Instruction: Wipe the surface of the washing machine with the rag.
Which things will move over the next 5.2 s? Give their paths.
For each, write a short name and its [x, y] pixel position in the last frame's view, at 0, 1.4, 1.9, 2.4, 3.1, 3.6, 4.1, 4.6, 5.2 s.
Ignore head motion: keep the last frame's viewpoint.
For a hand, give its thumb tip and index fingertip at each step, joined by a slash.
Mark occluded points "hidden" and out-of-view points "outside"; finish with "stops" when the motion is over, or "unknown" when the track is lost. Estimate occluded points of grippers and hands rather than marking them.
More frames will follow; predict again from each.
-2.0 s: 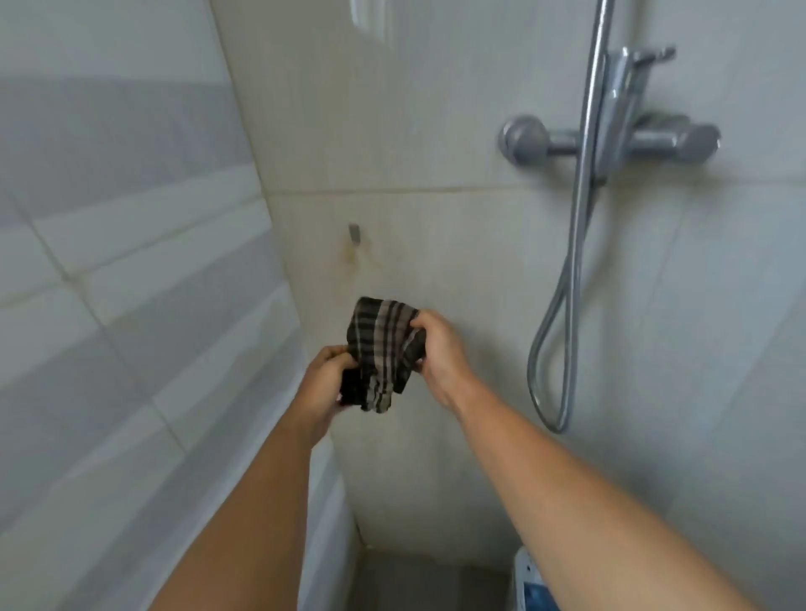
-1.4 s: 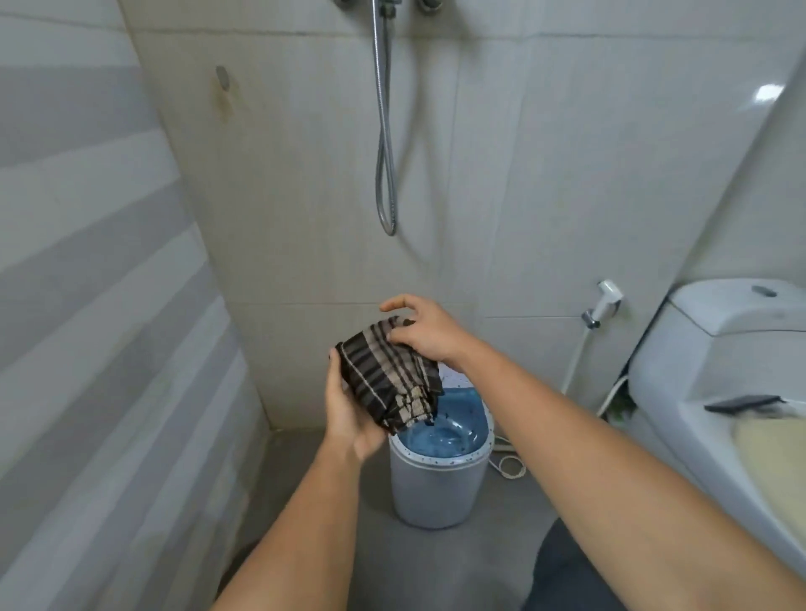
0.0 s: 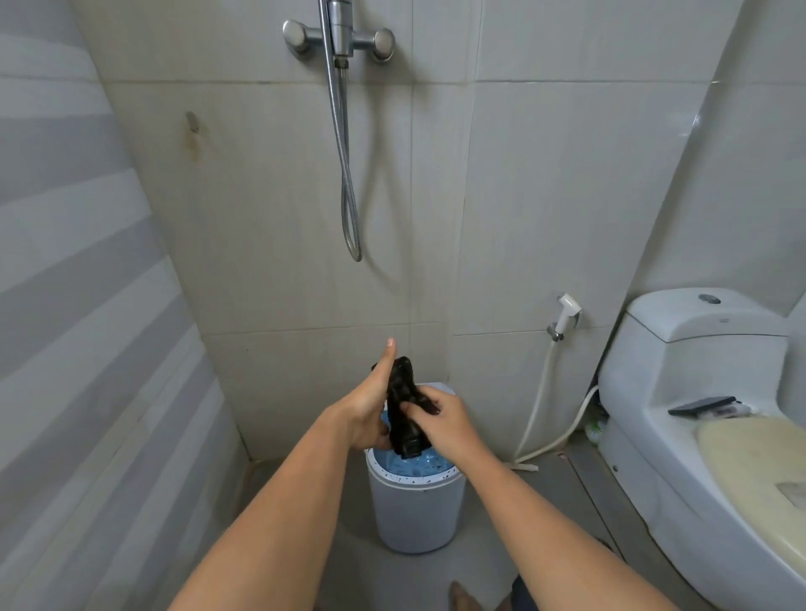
dark plaid rag: [405, 406] [379, 366] [374, 407] [381, 399] [393, 382] [393, 376] [391, 393] [384, 399] [427, 383]
left hand: [399, 339]/[421, 391] [360, 439]/[358, 441] [363, 441]/[371, 436] stops
right hand: [404, 406]/[398, 399] [374, 375]/[384, 372] [377, 420]/[378, 410] [388, 413]/[386, 400] [394, 389]/[400, 383] [394, 385]/[403, 382] [399, 406]/[397, 394] [394, 411]/[393, 403] [432, 395]/[431, 385]

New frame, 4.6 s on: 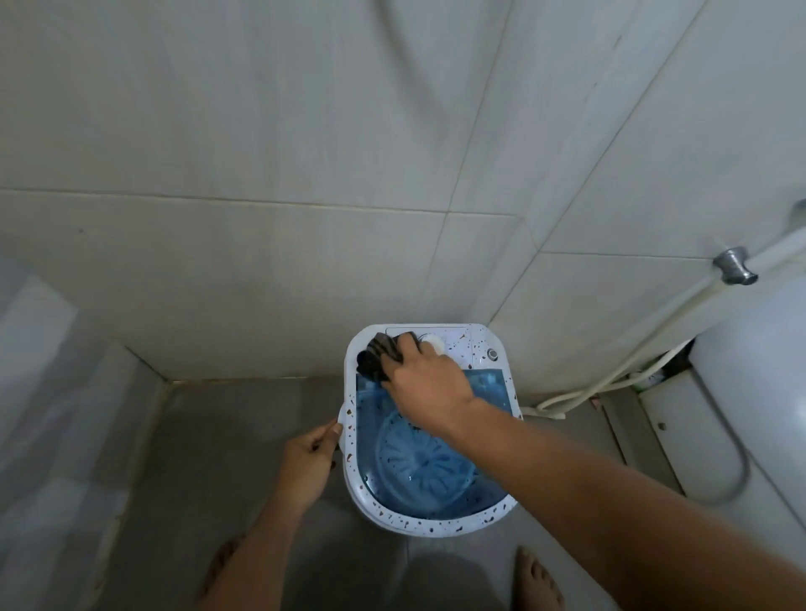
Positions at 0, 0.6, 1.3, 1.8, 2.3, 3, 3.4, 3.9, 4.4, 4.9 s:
dark plaid rag: [382, 357] [461, 329] [463, 338] [417, 368] [402, 365] [465, 335] [472, 356] [464, 335] [464, 358] [467, 332]
right hand: [399, 383]/[397, 363] [469, 353]/[466, 331] [465, 367]/[466, 345] [412, 391]/[420, 376] [412, 388]/[417, 377] [469, 356]/[475, 344] [469, 381]/[475, 363] [467, 361]/[472, 342] [465, 387]/[468, 361] [470, 359]/[473, 336]

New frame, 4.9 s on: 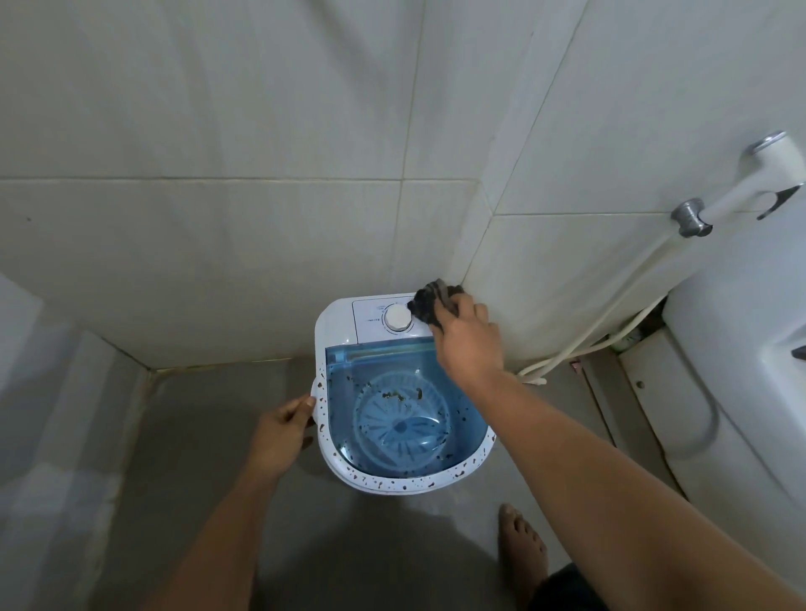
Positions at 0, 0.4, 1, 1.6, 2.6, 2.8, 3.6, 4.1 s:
dark plaid rag: [433, 301] [442, 296] [464, 311] [494, 383] [475, 322] [486, 355] [402, 483] [418, 497]
right hand: [436, 326]/[440, 305] [453, 319]/[453, 300] [466, 316]/[468, 306] [495, 394]/[486, 382] [477, 333]/[470, 321] [488, 374]/[483, 357] [405, 526]/[401, 481] [442, 540]/[413, 500]

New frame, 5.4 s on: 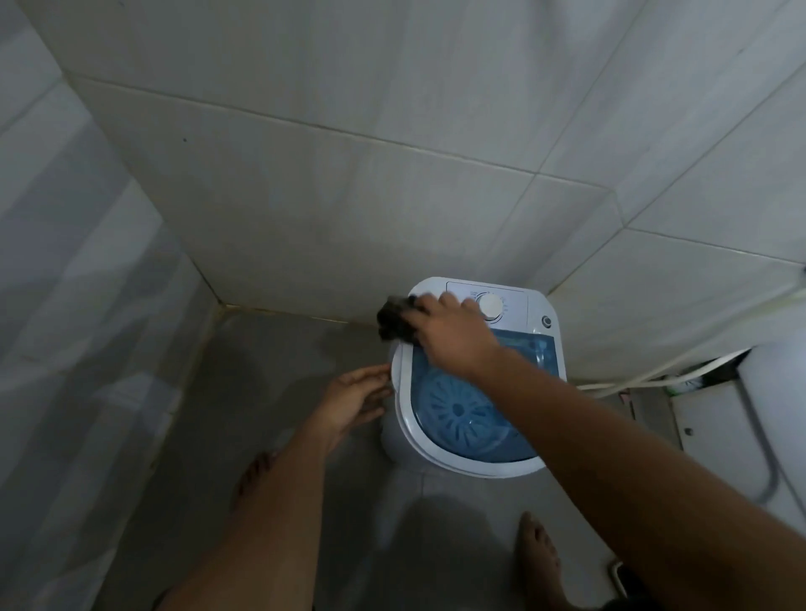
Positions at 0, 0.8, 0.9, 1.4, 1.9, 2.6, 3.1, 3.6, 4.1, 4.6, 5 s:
dark plaid rag: [398, 320] [418, 270] [394, 303] [410, 313] [399, 296] [390, 333] [388, 339] [411, 293] [409, 303] [405, 358] [456, 271]
right hand: [424, 332]/[405, 305] [442, 290]/[432, 263] [423, 319]/[401, 295] [409, 296]/[396, 293] [410, 316]/[414, 292] [420, 346]/[401, 328] [406, 343]/[389, 320] [424, 285]/[418, 271] [426, 299]/[418, 282] [424, 356]/[415, 345] [463, 283]/[466, 265]

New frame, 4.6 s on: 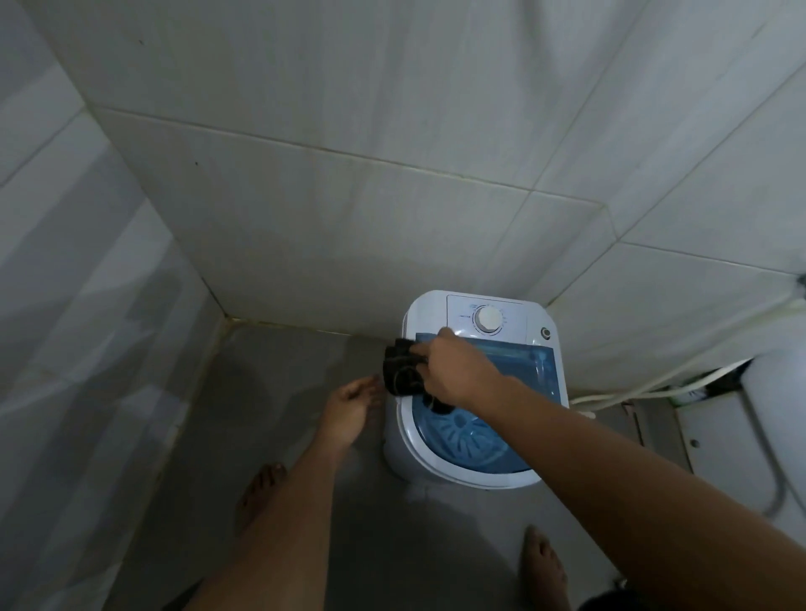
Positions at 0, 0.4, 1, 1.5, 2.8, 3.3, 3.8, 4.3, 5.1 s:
dark plaid rag: [407, 370] [456, 285] [468, 347] [436, 414] [491, 423] [482, 429] [485, 426] [415, 473] [422, 493]
left hand: [375, 399]/[383, 384] [395, 390]/[400, 386] stops
right hand: [425, 368]/[416, 357] [463, 296]/[465, 279] [487, 368]/[476, 329] [465, 428]/[444, 395] [517, 456]/[507, 420] [523, 456]/[494, 413] [495, 436]/[478, 420] [449, 491]/[423, 458] [449, 525]/[434, 484]

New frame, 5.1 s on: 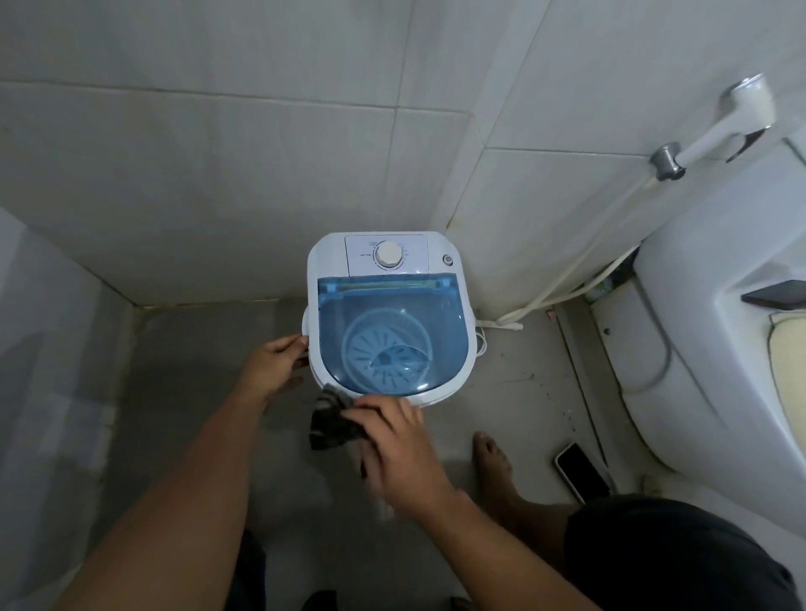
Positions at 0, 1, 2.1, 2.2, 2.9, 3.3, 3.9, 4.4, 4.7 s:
dark plaid rag: [336, 421] [386, 439] [316, 233] [314, 232] [311, 328] [322, 284] [334, 309] [335, 320] [328, 310]
left hand: [308, 339]/[313, 338] [310, 339]/[316, 338] [298, 353]/[313, 342] [291, 356]/[310, 343] stops
right hand: [366, 442]/[346, 410] [417, 445]/[392, 427] [357, 257]/[325, 218] [350, 258]/[324, 220] [339, 338]/[327, 313] [346, 295]/[330, 276] [366, 322]/[349, 295] [346, 338]/[337, 316] [335, 319]/[326, 297]

